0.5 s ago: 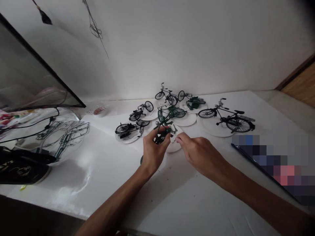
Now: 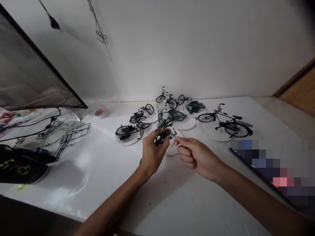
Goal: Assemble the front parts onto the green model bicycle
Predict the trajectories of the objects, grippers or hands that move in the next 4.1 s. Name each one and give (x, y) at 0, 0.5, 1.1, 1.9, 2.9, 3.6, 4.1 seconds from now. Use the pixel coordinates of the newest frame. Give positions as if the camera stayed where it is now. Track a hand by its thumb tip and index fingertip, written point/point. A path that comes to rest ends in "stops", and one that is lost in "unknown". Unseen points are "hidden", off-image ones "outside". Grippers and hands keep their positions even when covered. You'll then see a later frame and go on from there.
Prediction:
partly assembled green model bicycle: (162, 134) (165, 147) (172, 216) outside (157, 206) (156, 211) (160, 219)
small black screwdriver: (175, 138) (194, 150) (216, 164) stops
left hand: (169, 135)/(168, 130) (167, 132)/(166, 141) (179, 185)/(174, 198) outside (158, 201)/(167, 195) (160, 219)/(160, 201) (160, 222)/(167, 211)
right hand: (176, 137)/(177, 145) (209, 156)/(210, 161) (190, 227)/(187, 221) outside (166, 203)/(159, 194) (173, 215)/(162, 206) (176, 218)/(166, 213)

